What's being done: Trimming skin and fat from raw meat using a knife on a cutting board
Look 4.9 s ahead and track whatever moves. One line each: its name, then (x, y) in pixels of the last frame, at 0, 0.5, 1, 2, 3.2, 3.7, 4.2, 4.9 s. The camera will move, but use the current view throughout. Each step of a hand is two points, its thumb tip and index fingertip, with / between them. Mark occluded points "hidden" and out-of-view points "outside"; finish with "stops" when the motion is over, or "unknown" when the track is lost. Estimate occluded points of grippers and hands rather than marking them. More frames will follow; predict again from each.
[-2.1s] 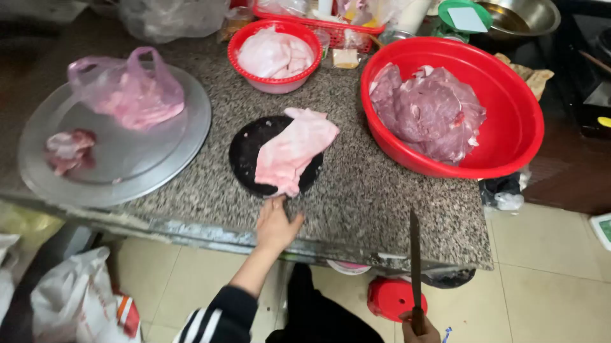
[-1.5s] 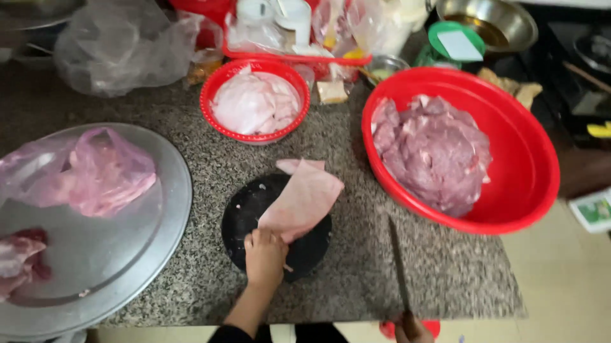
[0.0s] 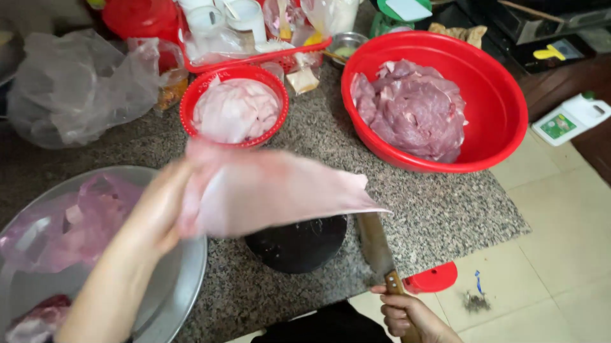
wooden-handled knife: (384, 263) (387, 264) (359, 276) (361, 278) (261, 238) (271, 251) (279, 259) (272, 229)
long strip of pork skin: (272, 192) (260, 233) (253, 248) (259, 244) (247, 244) (246, 246) (246, 247) (252, 244)
left hand: (206, 157)/(226, 163) (177, 261)/(183, 256) (170, 283)/(172, 293) (240, 237)/(237, 227) (244, 234)/(244, 235) (240, 234)/(241, 234) (238, 240)/(240, 240) (236, 246)/(239, 246)
right hand: (382, 297)/(375, 290) (383, 301)/(376, 290) (361, 327)/(357, 318) (361, 309)/(367, 295) (267, 283)/(274, 266) (276, 296)/(283, 278) (280, 298)/(291, 280) (277, 265)/(286, 250)

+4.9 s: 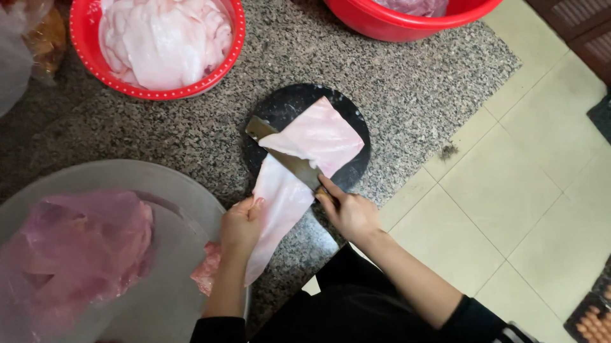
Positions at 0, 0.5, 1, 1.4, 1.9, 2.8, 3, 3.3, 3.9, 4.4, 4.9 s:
wooden-handled knife: (298, 167) (300, 166) (337, 183) (325, 185) (303, 169) (302, 161) (325, 169) (305, 156) (350, 157) (339, 176) (333, 194)
long strip of pork skin: (284, 192) (281, 191) (281, 187) (287, 189) (283, 190) (281, 190) (283, 189) (282, 188) (279, 187) (270, 184) (266, 185)
left hand: (260, 202)/(260, 200) (257, 208)/(257, 208) (251, 197)/(241, 182) (280, 170)/(253, 179) (271, 178)/(260, 192) (269, 179)/(259, 194) (267, 178)/(257, 194) (270, 180)/(259, 196) (262, 190)/(234, 182) (301, 192)/(304, 183) (303, 198)/(305, 195)
right hand: (324, 201)/(323, 181) (327, 197)/(325, 178) (349, 192)/(340, 187) (347, 221)/(345, 197) (327, 199)/(323, 180) (329, 190)/(326, 172) (351, 204)/(348, 187) (331, 182)/(328, 166) (368, 167)/(368, 190) (361, 213)/(356, 196) (364, 229)/(357, 210)

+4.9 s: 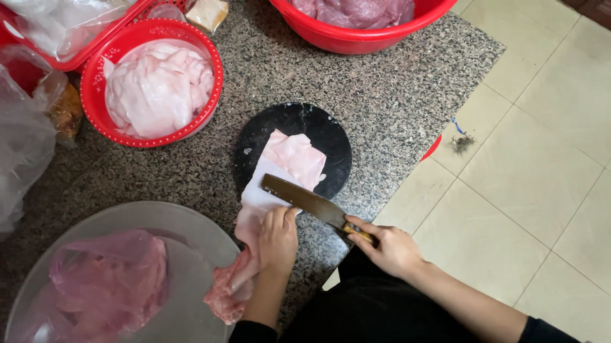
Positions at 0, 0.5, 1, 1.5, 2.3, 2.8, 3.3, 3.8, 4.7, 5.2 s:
wooden-handled knife: (320, 208) (287, 185) (286, 181) (290, 177) (288, 169) (313, 169) (306, 207) (311, 209) (268, 182) (268, 182)
long strip of pork skin: (258, 208) (255, 206) (254, 204) (251, 205) (250, 206) (254, 199) (266, 224) (276, 222) (277, 217) (279, 216)
left hand: (294, 215)/(296, 213) (287, 215)/(294, 199) (286, 213)/(290, 195) (287, 211)/(288, 193) (284, 205)/(285, 190) (257, 217)/(248, 200) (268, 259)/(251, 234) (268, 197)/(252, 203) (261, 201)/(262, 211) (262, 204)/(262, 214)
right hand: (353, 239)/(346, 221) (320, 213)/(314, 197) (320, 208)/(315, 192) (327, 208)/(323, 191) (320, 193)/(317, 175) (331, 177)/(333, 183) (338, 239)/(336, 214) (346, 240)/(340, 215) (305, 212)/(300, 194) (300, 206)/(296, 189)

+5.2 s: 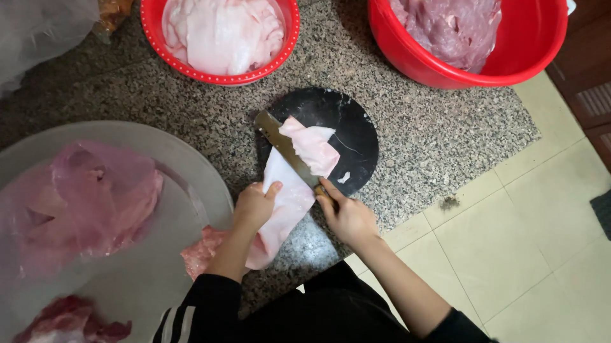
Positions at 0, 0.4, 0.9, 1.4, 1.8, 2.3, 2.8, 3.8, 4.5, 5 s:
wooden-handled knife: (299, 165) (300, 162) (360, 158) (328, 203) (302, 170) (307, 170) (309, 165) (330, 174) (344, 160) (326, 178)
long strip of pork skin: (285, 201) (283, 200) (283, 191) (259, 201) (257, 202) (258, 199) (257, 202) (260, 198) (264, 193) (267, 194)
left hand: (276, 183)/(269, 192) (273, 190)/(265, 201) (292, 186)/(274, 158) (304, 192)/(278, 164) (304, 187)/(280, 162) (305, 186)/(282, 158) (308, 183)/(283, 155) (309, 178)/(283, 154) (306, 200)/(299, 164) (276, 200)/(271, 181)
right hand: (322, 201)/(322, 183) (320, 197)/(321, 179) (372, 173)/(356, 192) (349, 246)/(350, 225) (325, 208)/(326, 187) (332, 209)/(331, 191) (336, 203)/(334, 185) (351, 203)/(349, 186) (359, 163)/(357, 174) (345, 214)/(344, 192)

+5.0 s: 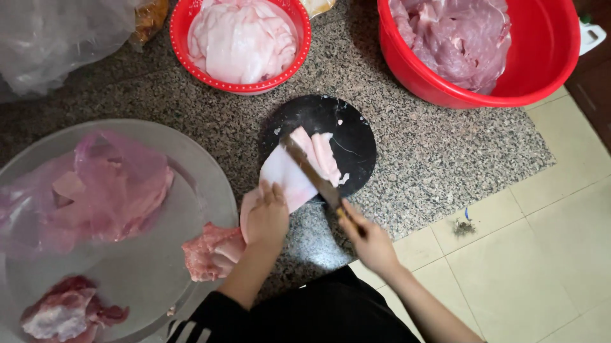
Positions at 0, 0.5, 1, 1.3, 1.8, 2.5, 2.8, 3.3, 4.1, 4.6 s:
wooden-handled knife: (323, 187) (322, 202) (303, 172) (320, 196) (324, 195) (309, 164) (325, 180) (320, 167) (346, 188) (326, 187)
long strip of pork skin: (267, 198) (254, 211) (254, 212) (253, 212) (254, 212) (255, 209) stops
left hand: (275, 205)/(272, 186) (299, 192)/(283, 166) (300, 185)/(284, 160) (300, 185)/(284, 160) (300, 183)/(285, 158) stops
right hand: (338, 222)/(340, 201) (341, 242)/(342, 219) (319, 208)/(320, 191) (337, 232)/(338, 213) (339, 228)/(339, 210) (326, 200)/(328, 182) (337, 213)/(339, 196) (333, 196)/(334, 181) (367, 221)/(365, 207) (345, 226)/(349, 207)

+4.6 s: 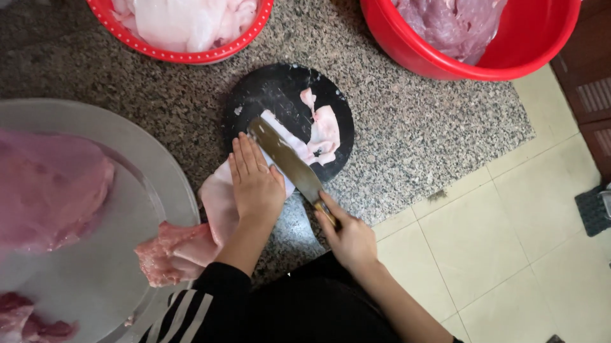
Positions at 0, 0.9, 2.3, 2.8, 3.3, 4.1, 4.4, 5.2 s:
wooden-handled knife: (299, 174) (301, 159) (406, 198) (384, 181) (363, 164) (369, 216) (377, 221) (424, 254)
long strip of pork skin: (223, 197) (227, 194) (247, 171) (247, 171) (247, 171) (247, 171) (252, 191) (242, 197)
trimmed piece of pork fat: (324, 131) (324, 131) (383, 125) (335, 162) outside hidden hidden hidden
left hand: (272, 167)/(249, 140) (271, 167)/(249, 141) (349, 145)/(330, 90) (337, 145)/(343, 139) outside (5, 217)/(30, 191) (256, 155)/(252, 147) (306, 167)/(289, 152)
right hand: (320, 217)/(324, 195) (323, 203)/(325, 183) (412, 220)/(402, 230) unknown

